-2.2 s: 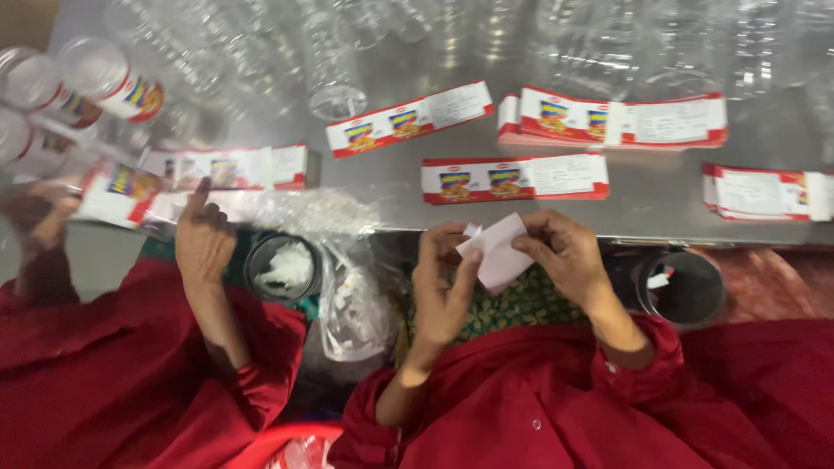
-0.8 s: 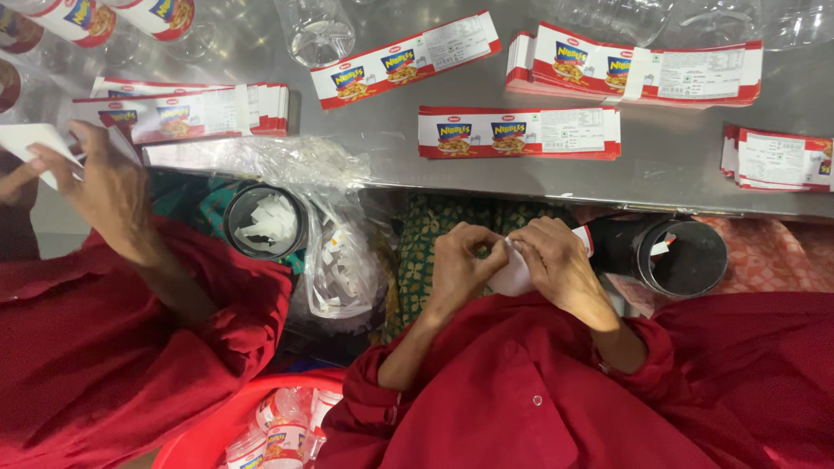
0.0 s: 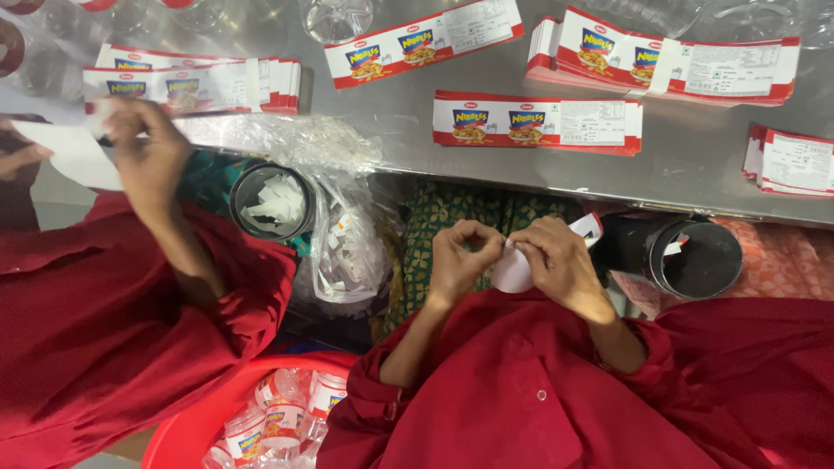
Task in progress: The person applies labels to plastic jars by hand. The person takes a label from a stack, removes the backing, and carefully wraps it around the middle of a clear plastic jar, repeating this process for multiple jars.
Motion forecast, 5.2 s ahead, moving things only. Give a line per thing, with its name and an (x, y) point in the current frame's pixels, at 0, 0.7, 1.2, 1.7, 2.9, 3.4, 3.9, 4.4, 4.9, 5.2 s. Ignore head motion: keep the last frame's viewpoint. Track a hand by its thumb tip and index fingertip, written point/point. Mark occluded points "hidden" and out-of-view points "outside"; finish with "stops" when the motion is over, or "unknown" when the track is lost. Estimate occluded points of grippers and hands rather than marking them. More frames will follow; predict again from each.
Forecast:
red and white Nibbles label: (517, 267) (514, 268) (509, 261) (527, 254) (518, 235) (521, 243) (493, 254) (494, 260) (502, 264) (530, 246)
left hand: (499, 241)/(500, 239) (496, 242)/(491, 240) (469, 233)/(468, 232) (382, 241)/(373, 225) (507, 239)/(501, 219) (506, 250)/(504, 243) (488, 249)/(482, 239) (459, 240)/(459, 238) (484, 252)/(481, 248) (382, 231)/(382, 230)
right hand: (521, 244)/(515, 240) (515, 245)/(510, 236) (524, 240)/(520, 234) (545, 237)/(542, 229) (542, 238)/(541, 230) (525, 247)/(517, 239) (502, 246)/(499, 242) (509, 247)/(506, 243) (503, 250)/(499, 245) (556, 243)/(552, 242)

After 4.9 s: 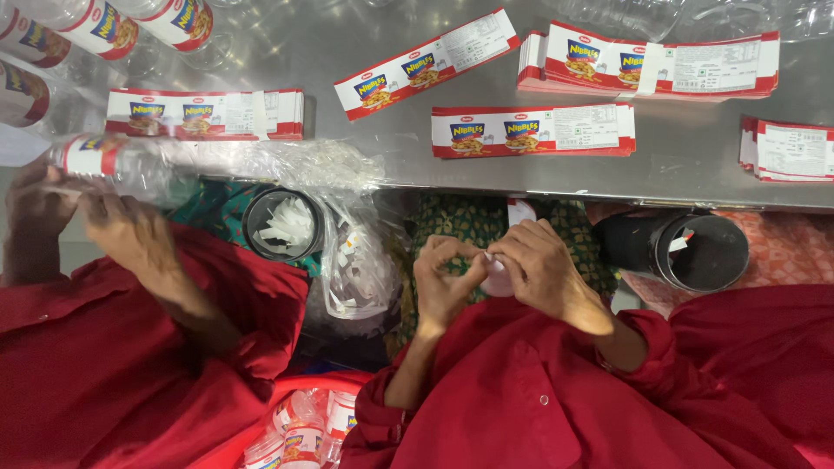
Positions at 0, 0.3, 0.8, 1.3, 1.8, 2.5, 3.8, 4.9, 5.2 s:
red and white Nibbles label: (499, 270) (524, 250) (601, 236) (671, 246) (690, 237) (546, 259) (547, 166) (505, 234) (380, 315)
clear plastic jar: (619, 12) (619, 12) (619, 12) (619, 12) (513, 213) (515, 246) (554, 156) (491, 231) (377, 313)
left hand: (481, 259)/(478, 255) (383, 245)/(383, 244) (545, 237)/(536, 214) outside (516, 169)/(512, 166) (506, 259)/(502, 189) (493, 201)/(504, 203) (477, 243)/(474, 242) (376, 337)/(371, 328)
right hand: (498, 256)/(495, 251) (549, 245)/(545, 245) (650, 185)/(606, 192) (732, 211)/(743, 213) (724, 248)/(726, 249) (550, 259)/(537, 246) (593, 223)/(572, 209) (510, 193)/(529, 187) (433, 121)/(441, 103)

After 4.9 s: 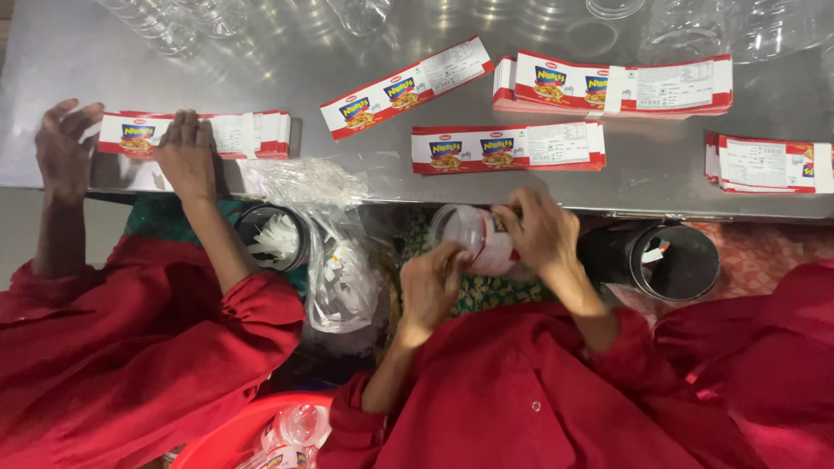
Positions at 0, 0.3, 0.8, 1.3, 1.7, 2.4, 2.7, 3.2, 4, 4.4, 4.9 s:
red and white Nibbles label: (493, 245) (372, 323) hidden hidden hidden hidden hidden hidden hidden hidden hidden
red and white Nibbles label: (407, 89) (407, 89) (380, 92) (438, 57) (343, 224) (537, 214) (525, 249) (552, 249) (540, 232) (508, 239) (504, 246)
clear plastic jar: (480, 242) (369, 321) hidden hidden hidden hidden hidden hidden hidden hidden hidden
left hand: (465, 252)/(463, 252) (367, 345)/(363, 337) (319, 419)/(305, 414) (337, 427)/(313, 426) (369, 287)/(325, 264) (516, 234)/(513, 218) (501, 248)/(500, 239) (356, 235)/(356, 236) (513, 256)/(501, 212) (494, 232)/(483, 206) (498, 247)/(494, 235)
right hand: (497, 207)/(515, 202) (427, 141)/(435, 125) (327, 138)/(325, 126) (364, 94)/(371, 90) (416, 213)/(415, 210) (528, 235)/(525, 220) (517, 253)/(511, 240) (589, 238)/(579, 237) (549, 246)/(568, 195) (534, 242)/(538, 232) (513, 244)/(505, 234)

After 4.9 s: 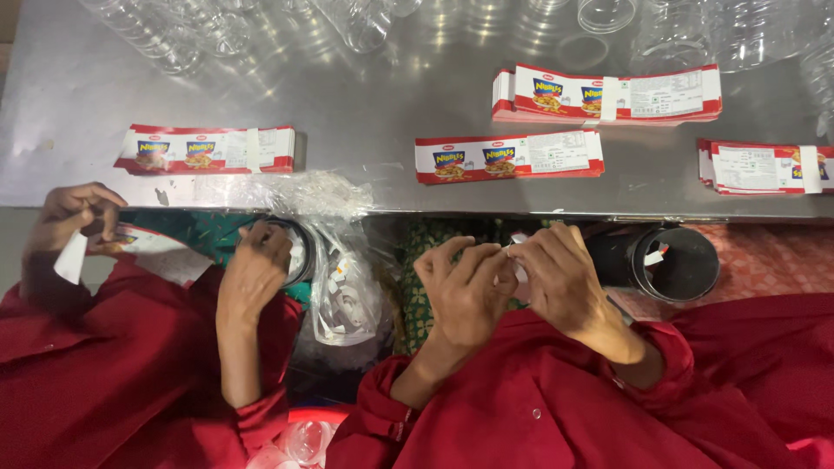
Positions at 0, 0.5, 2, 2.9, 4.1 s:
red and white Nibbles label: (517, 264) (499, 267) (551, 241) (615, 232) (516, 271)
clear plastic jar: hidden hidden outside (478, 269) (502, 277)
left hand: (508, 264)/(504, 252) (426, 256)/(444, 256) outside (467, 240)/(458, 212) (488, 275)/(484, 229)
right hand: (523, 260)/(515, 251) (534, 262)/(526, 259) (589, 243)/(579, 237) (635, 234)/(638, 227) (537, 261)/(540, 248)

